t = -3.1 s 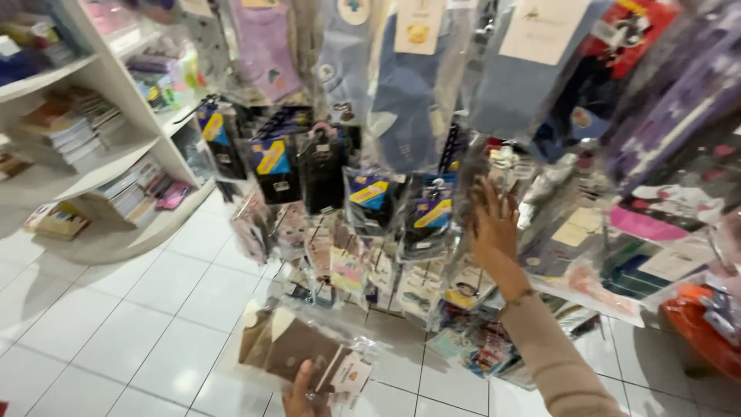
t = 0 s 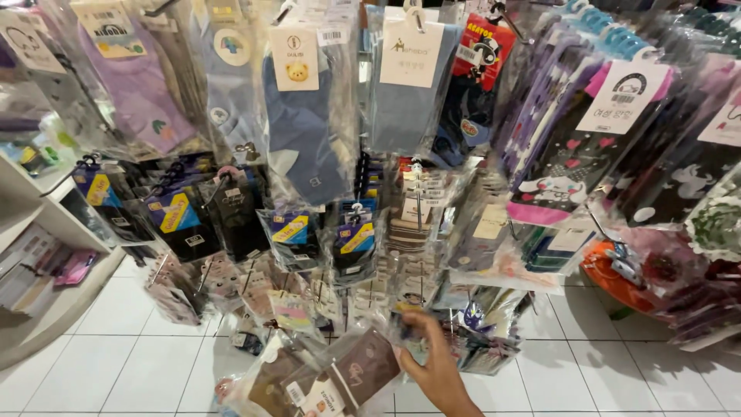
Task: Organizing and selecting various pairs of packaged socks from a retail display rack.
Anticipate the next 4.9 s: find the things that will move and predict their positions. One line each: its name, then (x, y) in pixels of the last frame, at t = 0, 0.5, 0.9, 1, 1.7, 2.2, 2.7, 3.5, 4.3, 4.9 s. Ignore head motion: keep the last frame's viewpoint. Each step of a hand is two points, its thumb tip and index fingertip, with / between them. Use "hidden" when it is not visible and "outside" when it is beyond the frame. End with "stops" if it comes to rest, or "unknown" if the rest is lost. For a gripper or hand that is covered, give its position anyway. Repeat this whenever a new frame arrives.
bundle of packaged socks: hidden hidden (318, 390) (313, 397) (308, 392) (313, 395) (294, 370) (324, 370) (315, 367) (313, 367)
dark brown sock pack with script lettering: (353, 373) (374, 378) (396, 398) (394, 391) (373, 389) (404, 309) (416, 238) (395, 310) (414, 270) (416, 267)
brown sock pack with white label: hidden hidden (321, 392) (315, 399) (310, 392) (315, 398) (295, 372) (323, 371) (312, 369) (313, 370)
right hand: (396, 349)/(402, 319) (355, 403)/(344, 354) (387, 365)/(393, 355) (394, 356)/(398, 346) (393, 348)/(386, 323) (424, 273)/(421, 259) (427, 220)/(424, 203) (391, 315)/(388, 297) (419, 252)/(417, 247) (425, 246)/(422, 243)

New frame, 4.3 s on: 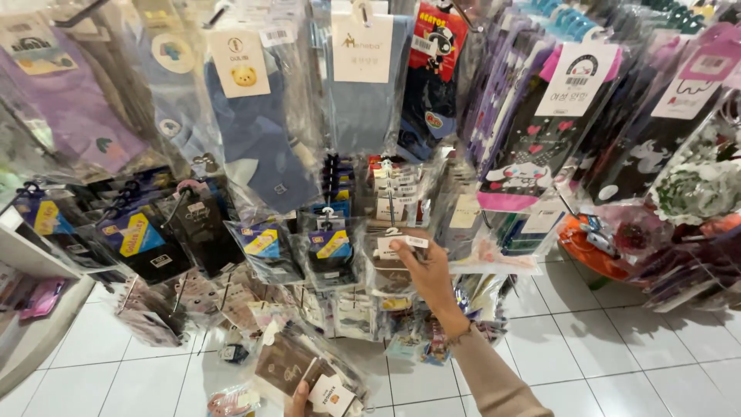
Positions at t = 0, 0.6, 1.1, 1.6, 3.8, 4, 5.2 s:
bundle of packaged socks: (303, 371) (300, 372) (312, 373) (283, 380) hidden hidden (204, 398)
dark brown sock pack with script lettering: (394, 264) (395, 261) (395, 224) (388, 240) hidden hidden hidden
brown sock pack with white label: (301, 373) (301, 374) (315, 374) (281, 378) (387, 227) (382, 250) hidden
left hand: (304, 381)/(312, 360) (302, 383)/(307, 362) (320, 389)/(300, 366) (285, 392)/(280, 375) unknown
right hand: (396, 246)/(395, 241) (401, 240)/(400, 236) (398, 214)/(422, 192) (369, 370)/(373, 375) (403, 215)/(406, 199) (364, 313)/(362, 303) (410, 245)/(407, 239)

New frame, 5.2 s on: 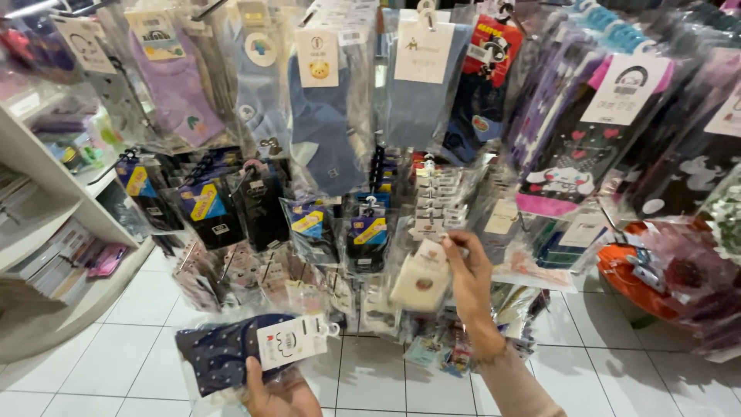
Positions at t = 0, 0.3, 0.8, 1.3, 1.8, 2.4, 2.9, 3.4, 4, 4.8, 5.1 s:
bundle of packaged socks: (249, 357) (262, 355) (284, 343) (302, 336) (275, 330) (284, 331) (279, 329) (302, 367) (308, 354) (304, 347) (294, 330)
cream strawberry sock pack: (421, 278) (422, 256) (410, 255) (419, 249) stops
navy polka-dot sock pack: (249, 350) (260, 350) (280, 340) (302, 335) (293, 331) (444, 311) (439, 315) (461, 340) (442, 327) (466, 297) (498, 293)
left hand: (251, 362)/(261, 343) (261, 365)/(261, 349) (286, 357)/(272, 344) (307, 356)/(310, 342) (295, 346)/(257, 330) (277, 352)/(259, 345) (274, 344)/(257, 333) (285, 345)/(325, 306) (302, 350)/(350, 305) (316, 326)/(345, 303) (317, 318)/(334, 300)
right hand: (449, 244)/(446, 239) (438, 224)/(438, 217) (438, 234)/(441, 221) (381, 345)/(377, 333) (376, 331)/(371, 319) (490, 289)/(490, 273) (490, 282)/(489, 273) (493, 279)/(486, 273) (488, 294)/(483, 287) (516, 278)/(516, 271) (549, 266)/(549, 262)

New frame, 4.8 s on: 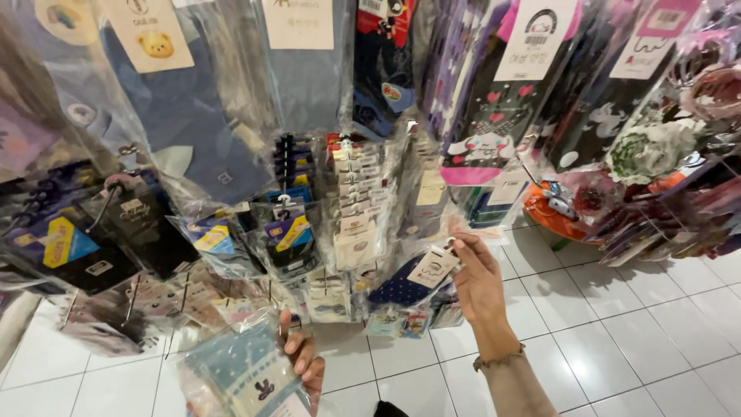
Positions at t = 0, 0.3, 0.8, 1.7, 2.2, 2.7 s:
bundle of packaged socks: (249, 376) (234, 356) (244, 332) (276, 350) (285, 346) (353, 311)
navy polka-dot sock pack: (415, 278) (446, 265) (491, 211) (494, 217) stops
left hand: (258, 348)/(287, 313) (260, 334)/(275, 310) (269, 323)/(277, 306) (255, 345)/(296, 286) (283, 329)/(305, 280) (337, 346)/(314, 318)
right hand: (461, 245)/(459, 238) (489, 225)/(489, 221) (543, 184)/(541, 178) outside/(362, 383) (356, 410)/(354, 400) (438, 284)/(431, 282)

